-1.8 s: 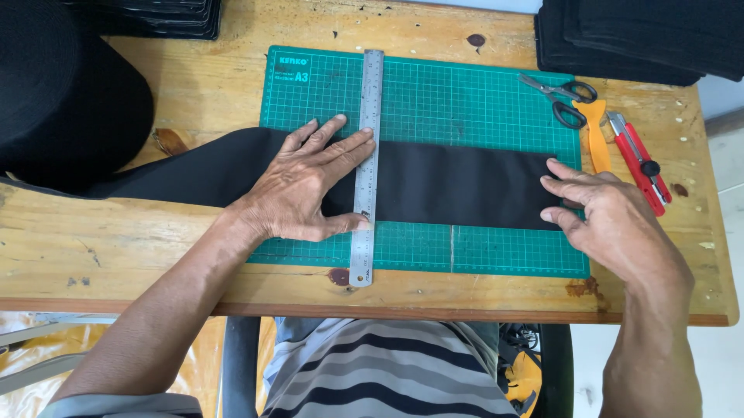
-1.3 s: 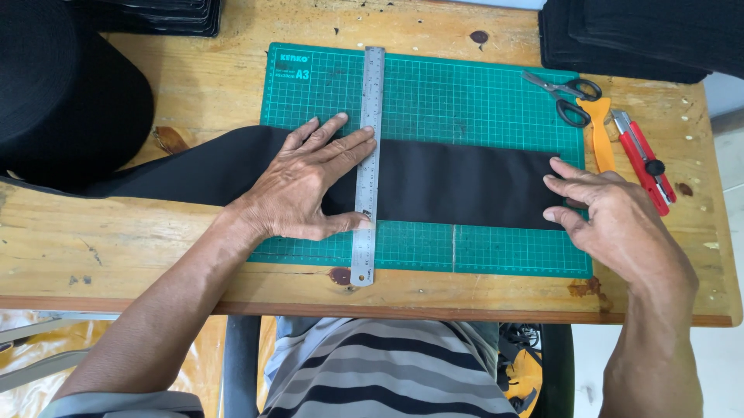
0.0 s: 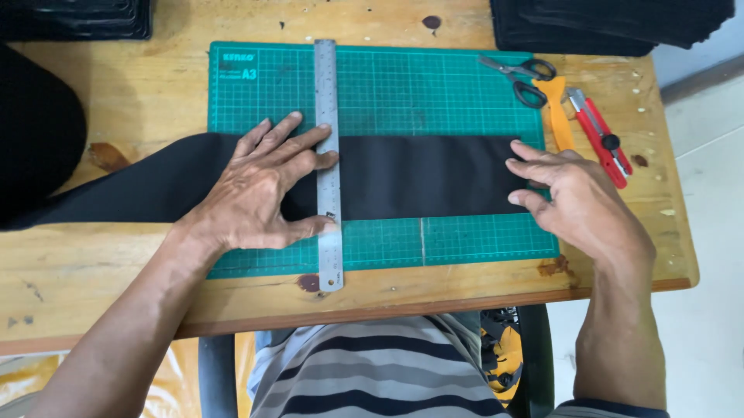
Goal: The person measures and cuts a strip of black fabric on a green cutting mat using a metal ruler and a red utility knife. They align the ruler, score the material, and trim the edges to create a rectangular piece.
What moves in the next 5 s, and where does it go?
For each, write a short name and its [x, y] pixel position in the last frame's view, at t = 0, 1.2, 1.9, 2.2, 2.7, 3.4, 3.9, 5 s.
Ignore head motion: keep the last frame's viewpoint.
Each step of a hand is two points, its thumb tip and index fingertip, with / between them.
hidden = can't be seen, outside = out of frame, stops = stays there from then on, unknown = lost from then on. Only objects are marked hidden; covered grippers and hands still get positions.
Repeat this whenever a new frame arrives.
red utility knife: [601, 137] [589, 159] [370, 192] [367, 189] [356, 186] [345, 194] [355, 220] [358, 265]
left hand: [328, 228]/[335, 161] [326, 216]/[334, 159] [324, 217]/[327, 171] [323, 213]/[326, 169] [324, 214]/[325, 169] [326, 213]/[327, 169] [329, 214]/[328, 169] [330, 221]/[327, 171]
right hand: [515, 199]/[507, 163] [571, 160]/[591, 137] [349, 191]/[366, 139] [348, 186]/[359, 141] [336, 191]/[349, 140] [333, 209]/[340, 147] [338, 231]/[345, 168] [344, 280]/[347, 206]

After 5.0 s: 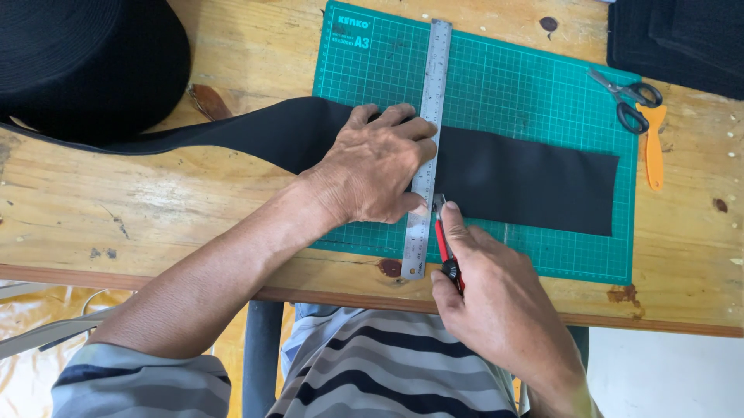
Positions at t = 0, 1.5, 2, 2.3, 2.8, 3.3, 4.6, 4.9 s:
red utility knife: [450, 261] [466, 179] [446, 179] [443, 181] [445, 219] [443, 254] [678, 183] [678, 183]
right hand: [435, 275]/[448, 200] [452, 192]/[468, 129] [432, 191]/[456, 132] [434, 192]/[449, 131] [435, 233]/[446, 172] [430, 272]/[445, 205] [612, 169]/[633, 137] [611, 181]/[612, 188]

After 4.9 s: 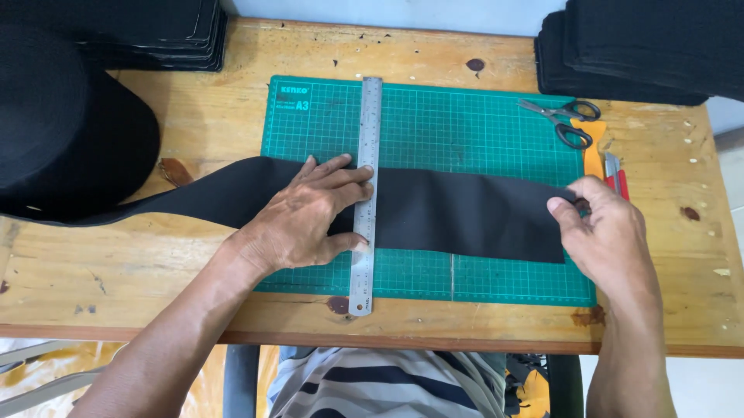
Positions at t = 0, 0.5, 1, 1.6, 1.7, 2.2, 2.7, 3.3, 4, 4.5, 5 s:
metal ruler: [366, 193] [366, 193] [366, 193] [366, 193] [366, 193] [366, 193] [366, 193] [366, 193] [378, 189] [332, 168] [333, 163]
rectangular black fabric piece: [473, 215] [478, 233] [526, 209] [532, 185] [532, 185] [530, 189] [530, 190] [533, 191] [512, 198] [501, 199] [458, 151]
long black fabric strip on a roll: [231, 194] [231, 194] [231, 194] [231, 194] [231, 194] [196, 195] [204, 202] [109, 226] [152, 163] stops
left hand: [360, 247]/[371, 192] [360, 248]/[369, 192] [360, 250]/[370, 192] [348, 229]/[340, 150] [339, 234]/[332, 153] [254, 239]/[287, 198] [263, 180]/[268, 138] [140, 116]/[138, 111] [401, 190]/[377, 134] [351, 155]/[347, 109] [346, 153]/[321, 94]
right hand: [556, 203]/[561, 209] [564, 232]/[570, 242] [611, 230]/[620, 234] [604, 231]/[630, 215] [603, 230]/[628, 212] [600, 231]/[618, 221] [599, 233]/[622, 209] [597, 235]/[627, 211] [586, 231]/[607, 212] [545, 242]/[567, 206] [497, 210]/[505, 184]

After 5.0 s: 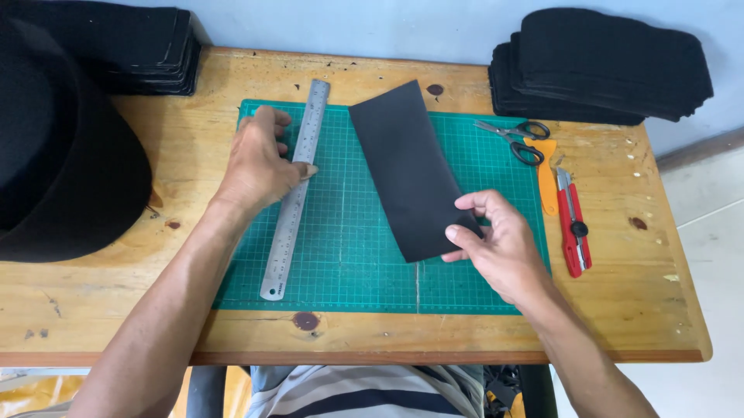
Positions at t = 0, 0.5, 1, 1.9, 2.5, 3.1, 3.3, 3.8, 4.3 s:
metal ruler: [298, 187] [274, 165] [278, 201] [339, 189] [339, 199] [340, 201] [340, 203] [340, 208] [338, 212]
rectangular black fabric piece: [413, 174] [395, 152] [391, 154] [425, 142] [424, 143] [423, 145] stops
left hand: [309, 177]/[285, 123] [296, 152]/[303, 141] [322, 201]/[334, 200] [372, 196]/[373, 204] [373, 209]/[380, 215] [377, 213]/[389, 213] [376, 214]/[395, 210] [375, 219]/[398, 205] [376, 221]/[398, 207]
right hand: [453, 229]/[460, 204] [442, 195]/[437, 181] [433, 197]/[425, 194] [466, 192]/[459, 185] [451, 210]/[448, 193] [451, 211]/[452, 199] stops

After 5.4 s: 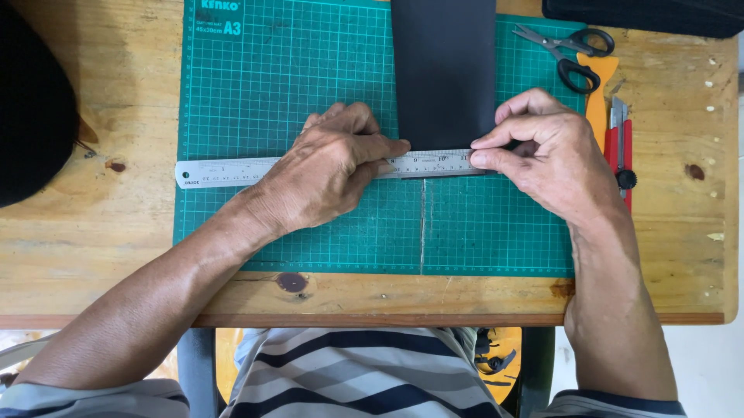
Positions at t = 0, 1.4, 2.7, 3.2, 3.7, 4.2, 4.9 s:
red utility knife: [620, 163] [620, 163] [620, 163] [620, 163] [617, 163] [604, 177] [536, 228]
left hand: [375, 164]/[407, 146] [379, 168]/[408, 149] [387, 173]/[413, 161] [429, 162]/[429, 178] [438, 162]/[483, 167] [446, 173]/[473, 160] [438, 163]/[480, 167]
right hand: [474, 161]/[473, 144] [474, 161]/[474, 152] [482, 163]/[478, 153] [490, 159]/[482, 156] [623, 144]/[637, 128] [596, 171]/[605, 157] [526, 237]/[540, 184]

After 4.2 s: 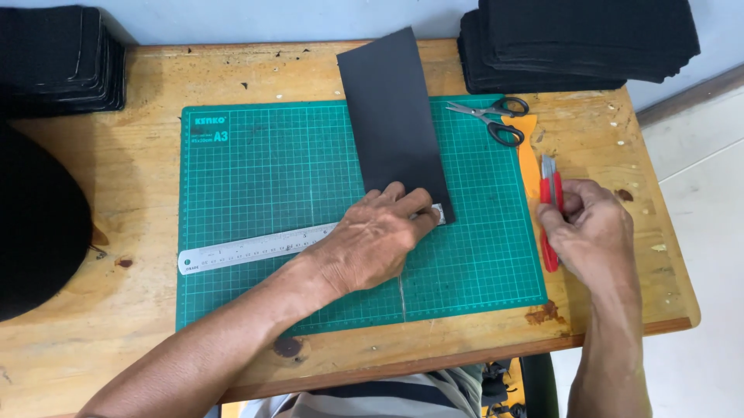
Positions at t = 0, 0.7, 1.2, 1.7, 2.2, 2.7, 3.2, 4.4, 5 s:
red utility knife: [550, 211] [500, 265] [477, 266] [474, 263] [467, 269] [463, 269] [465, 274] [471, 266] [468, 266]
right hand: [539, 208]/[544, 195] [489, 274]/[492, 227] [468, 268]/[467, 223] [468, 267]/[469, 221] [457, 272]/[457, 223] [460, 277]/[459, 221] [463, 285]/[460, 227] [463, 268]/[463, 222] [462, 268]/[461, 222]

